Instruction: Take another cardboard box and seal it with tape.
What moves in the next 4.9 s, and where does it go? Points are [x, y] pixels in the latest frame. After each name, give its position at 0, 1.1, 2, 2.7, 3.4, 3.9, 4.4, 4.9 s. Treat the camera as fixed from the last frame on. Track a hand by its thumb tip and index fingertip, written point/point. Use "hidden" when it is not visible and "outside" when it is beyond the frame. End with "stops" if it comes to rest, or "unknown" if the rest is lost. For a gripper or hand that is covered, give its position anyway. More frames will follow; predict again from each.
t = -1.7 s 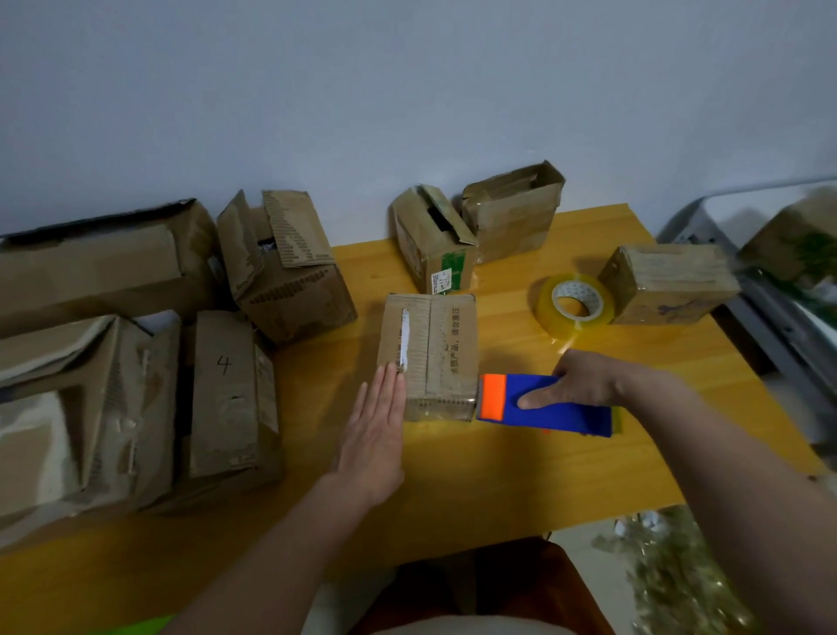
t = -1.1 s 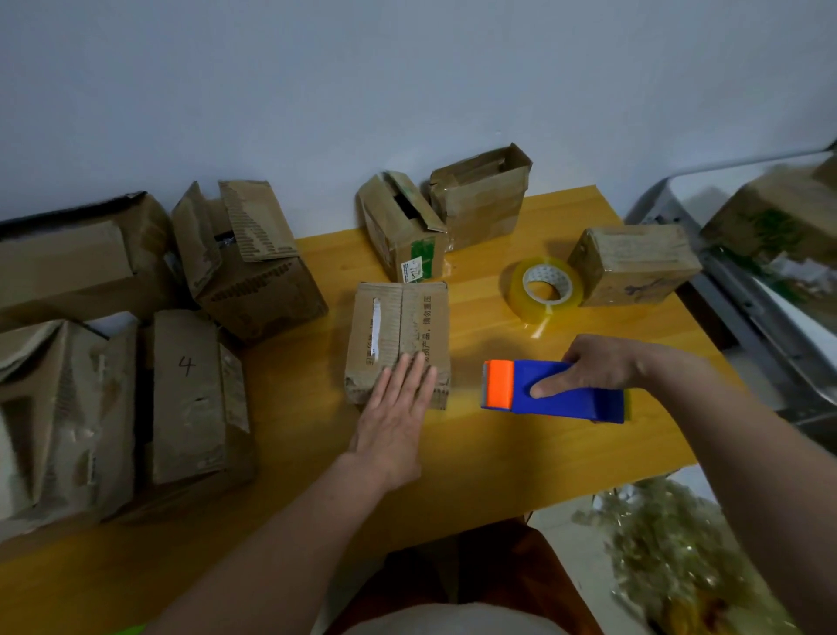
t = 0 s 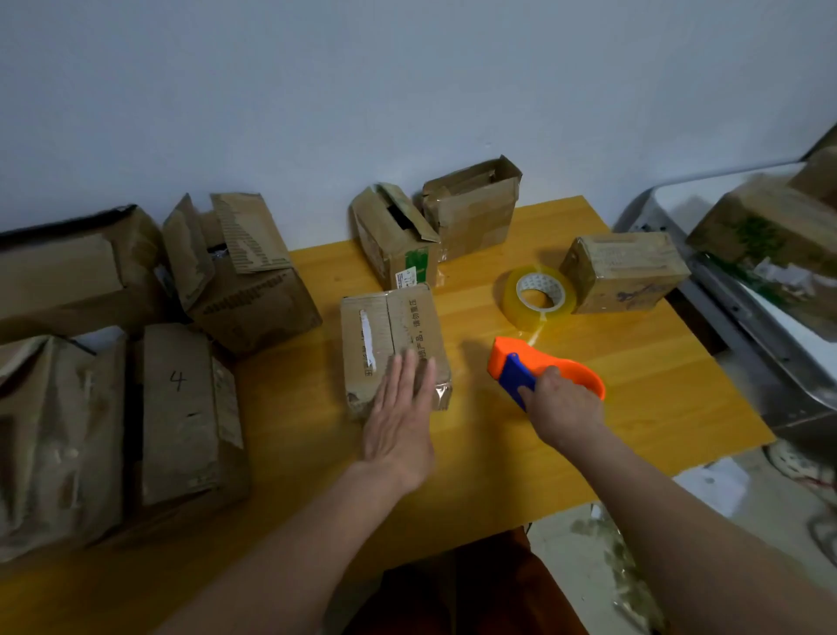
cardboard box with white label strip: [394, 347] [388, 340] [382, 355] [384, 375] [411, 446] [410, 431] [416, 440] [425, 435]
orange and blue tape dispenser: [539, 373] [532, 389] stops
left hand: [404, 430]/[426, 350] [394, 401]/[387, 345] [367, 341]/[339, 302] [409, 353]/[389, 308] [402, 419]/[368, 394] [372, 357]/[375, 347] [401, 373]/[375, 335] [384, 387]/[351, 358]
right hand: [524, 382]/[547, 374] [428, 346]/[424, 321] [450, 306]/[414, 321] [432, 303]/[397, 307] [452, 348]/[436, 332] [447, 341]/[429, 371] [402, 381]/[399, 344] [437, 378]/[452, 337]

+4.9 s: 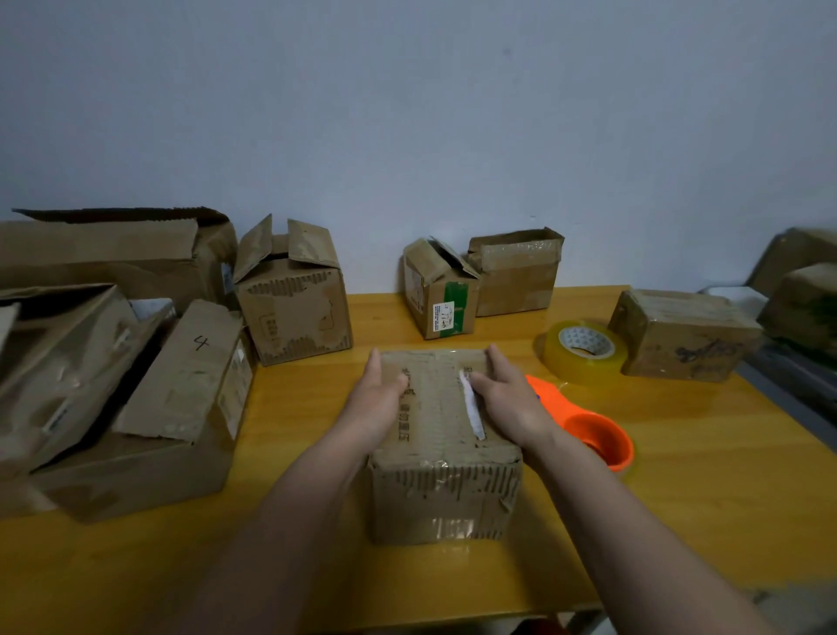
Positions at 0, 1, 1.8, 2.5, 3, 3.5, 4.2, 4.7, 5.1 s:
cardboard box with white label strip: [442, 443] [441, 395] [426, 429] [426, 429] [426, 429] [426, 429] [426, 429] [431, 401] [445, 400]
orange and blue tape dispenser: [585, 427] [569, 395] [559, 435] [506, 462] [536, 486] [520, 438] [499, 403] [508, 399] [543, 397]
left hand: [403, 366]/[375, 340] [502, 443]/[491, 364] [492, 343]/[516, 380] [418, 388]/[427, 392] [378, 401]/[390, 389] [363, 397]/[360, 394] [365, 387]/[370, 398] [407, 449]/[416, 372] [396, 466]/[414, 376]
right hand: [463, 370]/[486, 340] [580, 434]/[578, 441] [581, 480]/[556, 455] [497, 510]/[509, 491] [519, 510]/[546, 491] [493, 464]/[536, 431] [457, 415]/[515, 387] [470, 406]/[528, 387] [531, 385]/[559, 391]

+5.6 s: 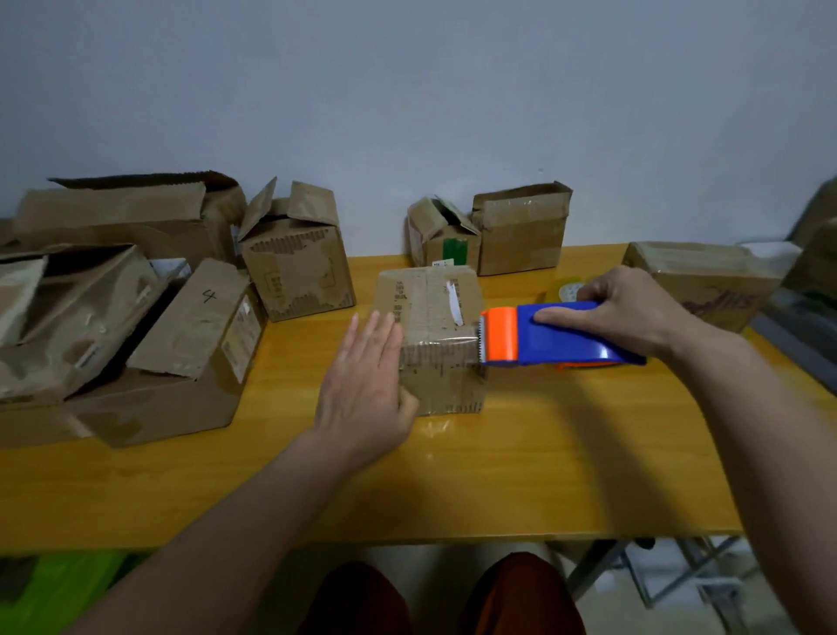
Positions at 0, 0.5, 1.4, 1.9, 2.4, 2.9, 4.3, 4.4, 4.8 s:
cardboard box with white label strip: [432, 338] [433, 326] [425, 323] [418, 319] [413, 323] [403, 310] [367, 363] [365, 361] [374, 360]
orange and blue tape dispenser: [556, 336] [581, 343] [539, 337] [564, 377] [556, 395] stops
left hand: [407, 389]/[398, 319] [444, 400]/[458, 315] [463, 393]/[478, 308] [474, 364]/[442, 293] [404, 326]/[404, 286] [421, 378]/[398, 300] [309, 295]/[316, 282] [307, 303]/[321, 290] [296, 316]/[291, 306]
right hand: [538, 313]/[571, 327] [570, 326]/[592, 338] [520, 323]/[558, 317] [520, 388]/[546, 387] [474, 290]/[468, 281] [503, 286]/[462, 315] [452, 293]/[449, 287] [462, 306]/[443, 303] [477, 282]/[478, 301]

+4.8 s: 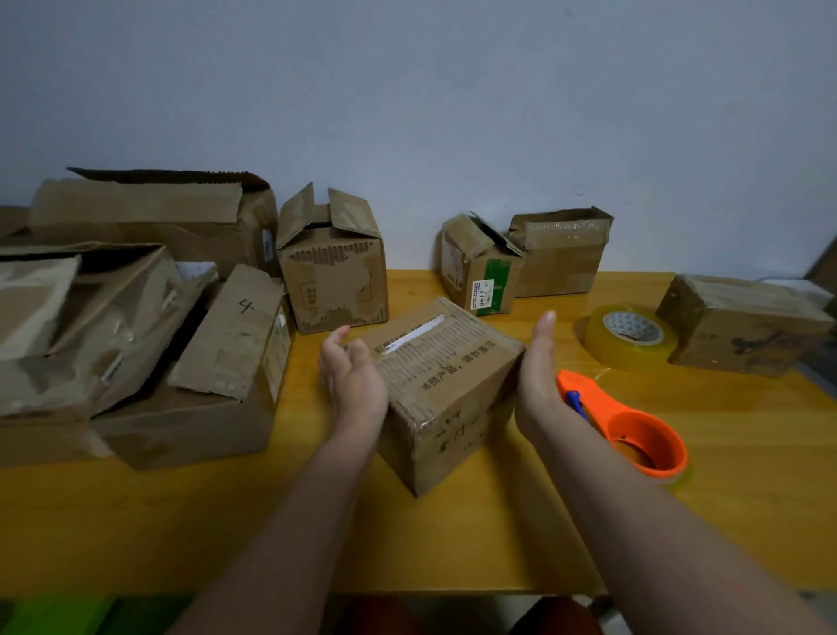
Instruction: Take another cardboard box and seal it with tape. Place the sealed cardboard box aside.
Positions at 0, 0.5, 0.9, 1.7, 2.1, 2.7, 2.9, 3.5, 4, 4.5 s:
cardboard box with white label strip: [439, 390] [432, 396] [441, 399] [433, 400] [439, 402] [591, 240] [606, 215] [755, 136] [693, 243] [678, 242]
small taped box with black scribble: [744, 325] [744, 325] [744, 325] [744, 325] [744, 325] [744, 325] [744, 325] [744, 325] [744, 325] [728, 312]
left hand: [352, 337]/[342, 325] [365, 389]/[340, 375] [345, 364]/[341, 348] [385, 319]/[404, 353] [418, 377]/[384, 346] [574, 204]/[564, 179] [593, 181]/[573, 175] [724, 103]/[712, 89] [672, 221]/[649, 197] [732, 336]/[700, 266]
right hand: [547, 312]/[534, 329] [495, 365]/[526, 345] [493, 368]/[500, 330] [429, 376]/[439, 330] [477, 364]/[473, 348] [645, 229]/[655, 208] [663, 196]/[671, 184] [807, 114]/outside [746, 248]/[759, 249] [760, 339]/[782, 276]

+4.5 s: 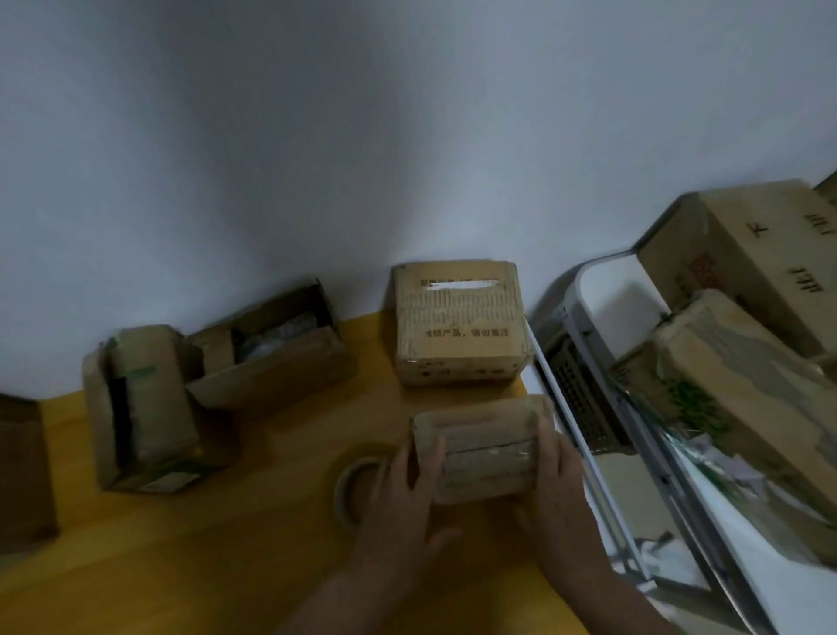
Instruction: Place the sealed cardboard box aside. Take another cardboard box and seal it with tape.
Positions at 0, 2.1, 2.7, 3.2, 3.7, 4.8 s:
small taped box with black scribble: [481, 449] [480, 395] stops
narrow cardboard box with plastic-wrapped contents: [268, 360] [283, 358] [57, 552] outside outside outside
left hand: [465, 521]/[430, 430] [10, 606]/outside outside outside outside outside
right hand: [506, 497]/[536, 416] [251, 409]/[231, 386] outside outside outside outside

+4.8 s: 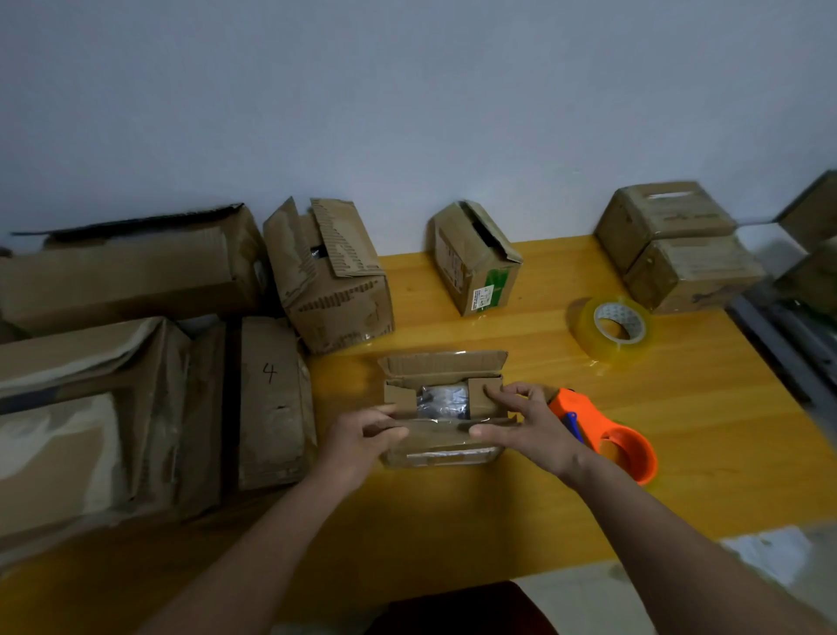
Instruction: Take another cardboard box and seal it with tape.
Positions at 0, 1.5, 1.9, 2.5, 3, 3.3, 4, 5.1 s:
orange and blue tape dispenser: [605, 439] [605, 439] [605, 439] [605, 439] [595, 434] [575, 396] [505, 391] [498, 399]
narrow cardboard box with plastic-wrapped contents: [443, 412] [453, 414] [455, 411] [471, 406] [475, 408] [472, 411] [450, 422] [463, 431]
left hand: [405, 427]/[406, 425] [446, 441]/[448, 379] [481, 434]/[477, 368] [492, 437]/[494, 365] [480, 434]/[498, 370] [484, 432]/[493, 378] [440, 438]/[440, 383] [419, 354]/[434, 361]
right hand: [473, 432]/[483, 391] [488, 416]/[477, 373] [479, 429]/[482, 372] [484, 439]/[500, 361] [584, 455]/[599, 448] [585, 430]/[587, 433] [526, 405]/[509, 401] [518, 416]/[502, 406]

